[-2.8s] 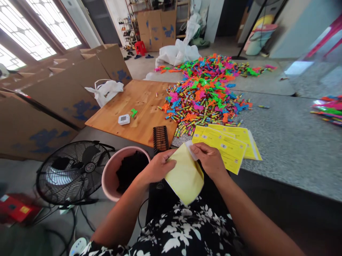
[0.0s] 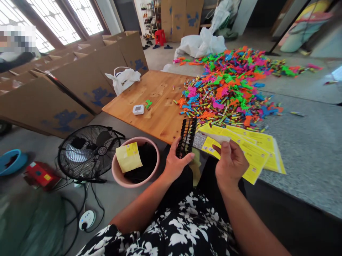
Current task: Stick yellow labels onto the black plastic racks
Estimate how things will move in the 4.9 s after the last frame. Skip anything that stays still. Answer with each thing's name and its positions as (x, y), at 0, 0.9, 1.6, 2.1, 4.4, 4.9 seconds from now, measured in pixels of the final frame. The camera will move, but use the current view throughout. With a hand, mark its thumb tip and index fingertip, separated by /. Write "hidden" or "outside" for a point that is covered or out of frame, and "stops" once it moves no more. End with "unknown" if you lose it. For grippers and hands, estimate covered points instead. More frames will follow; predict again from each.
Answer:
black plastic rack: (186, 138) (185, 146) (185, 144) (185, 143) hidden hidden
mostly used yellow label sheet: (129, 157) (129, 157) (129, 157) (129, 157) (124, 162) (124, 163)
yellow label: (216, 137) (192, 132) (188, 138) (186, 139) hidden hidden
yellow label: (132, 149) (132, 149) (132, 149) (132, 149) (127, 158) (118, 155)
left hand: (193, 154)/(182, 138) (182, 149)/(193, 145) (182, 149)/(192, 148) (180, 144)/(190, 144) (134, 163)/(129, 148) (132, 155)/(131, 154)
right hand: (225, 143)/(221, 142) (196, 145)/(195, 140) (191, 151)/(188, 146) (188, 154)/(186, 146) (210, 156)/(212, 151) (171, 162)/(170, 154)

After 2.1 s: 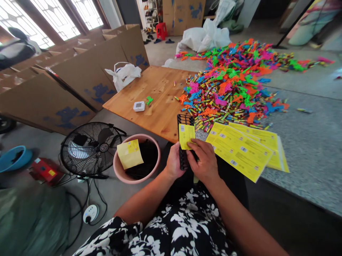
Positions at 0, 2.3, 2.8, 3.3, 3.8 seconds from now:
mostly used yellow label sheet: (130, 154) (125, 159) (124, 160) (172, 157) (192, 162)
yellow label: (133, 146) (128, 155) (118, 152) (171, 144) (185, 147)
left hand: (181, 141)/(191, 141) (135, 160)/(131, 145) (133, 152)/(132, 151) (160, 150)/(162, 146) (182, 159)/(186, 160)
right hand: (189, 151)/(187, 144) (212, 154)/(213, 149) (172, 159)/(171, 151) (191, 144)/(191, 140) (182, 155)/(181, 149)

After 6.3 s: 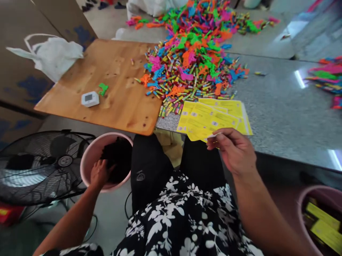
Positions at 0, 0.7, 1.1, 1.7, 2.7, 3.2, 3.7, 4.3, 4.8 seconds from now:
yellow label: (200, 134) (144, 154) (151, 147) (150, 151) (146, 157) (146, 158) (147, 158) (153, 155) (171, 157)
black plastic rack: hidden (129, 145) (129, 149) (144, 145) (151, 161) (150, 162) (149, 161) (153, 156) (167, 152)
left hand: (112, 166)/(108, 164) (120, 137)/(137, 131) (111, 132)/(146, 131) (144, 137)/(146, 138) (144, 131)/(152, 133) (142, 130)/(154, 133) (139, 129)/(153, 130) (141, 136)/(154, 130) (141, 134)/(155, 147)
right hand: (216, 135)/(213, 134) (168, 160)/(163, 156) (177, 154)/(172, 150) (172, 158)/(168, 154) (166, 160)/(162, 159) (165, 161)/(162, 160) (163, 164)/(158, 162) (162, 155)/(162, 159) (187, 159)/(181, 159)

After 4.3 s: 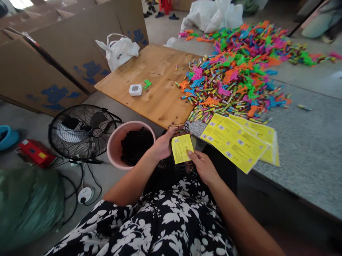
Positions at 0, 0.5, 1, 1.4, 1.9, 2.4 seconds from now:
yellow label: (183, 149) (196, 156) (277, 223) outside stops
black plastic rack: (183, 149) (194, 151) (278, 220) outside stops
left hand: (178, 130)/(185, 129) (175, 129)/(181, 144) (197, 135)/(195, 133) (226, 139)/(219, 123) (215, 138)/(223, 133) (213, 142)/(222, 138)
right hand: (188, 151)/(183, 156) (209, 162)/(201, 162) unknown

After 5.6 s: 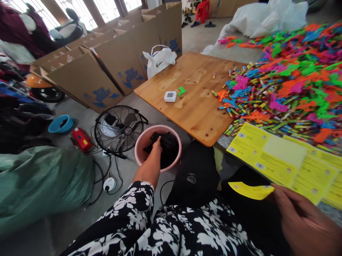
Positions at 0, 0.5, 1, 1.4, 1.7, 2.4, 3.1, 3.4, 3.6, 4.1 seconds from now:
yellow label: (251, 191) (255, 193) (254, 184) (258, 183) (258, 174) (267, 141) (243, 140) (239, 143) (238, 144) (229, 141)
right hand: (275, 193)/(275, 187) (280, 195)/(280, 190) (284, 188)/(280, 182) (291, 188)/(286, 182) (288, 180)/(285, 173) (299, 155)/(293, 152) (262, 155)/(259, 153) (257, 157)/(254, 154) (253, 157)/(252, 156) (244, 159)/(242, 156)

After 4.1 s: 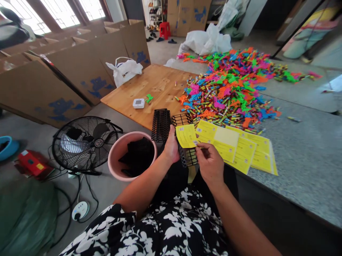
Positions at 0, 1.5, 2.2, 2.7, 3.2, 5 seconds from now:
large yellow label sheet: (223, 144) (223, 144) (223, 144) (227, 143) (231, 142) (216, 146)
yellow label: (186, 136) (202, 154) hidden hidden hidden hidden
black plastic rack: (185, 141) (202, 152) hidden hidden hidden hidden
left hand: (173, 126)/(193, 127) (198, 132)/(206, 141) (167, 127)/(159, 122) (170, 121)/(160, 115) (220, 139)/(223, 116) (209, 138)/(206, 135)
right hand: (197, 148)/(197, 146) (213, 147)/(206, 157) unknown

